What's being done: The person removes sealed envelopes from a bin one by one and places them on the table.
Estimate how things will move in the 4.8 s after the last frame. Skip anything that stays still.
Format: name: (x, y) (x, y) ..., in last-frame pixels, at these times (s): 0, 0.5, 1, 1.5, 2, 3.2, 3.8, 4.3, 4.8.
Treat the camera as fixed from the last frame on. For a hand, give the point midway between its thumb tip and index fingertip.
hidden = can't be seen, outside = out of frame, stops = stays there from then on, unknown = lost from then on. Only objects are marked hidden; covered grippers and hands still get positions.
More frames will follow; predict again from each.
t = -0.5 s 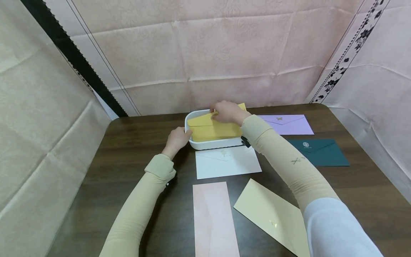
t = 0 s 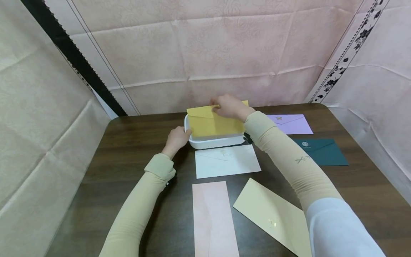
golden yellow envelope: (218, 120) (221, 117) (237, 114) (266, 116) (295, 122) (330, 161) (337, 186) (339, 201) (337, 200)
right hand: (210, 108) (212, 105) (230, 102) (260, 101) (289, 106) (325, 145) (331, 168) (331, 184) (330, 183)

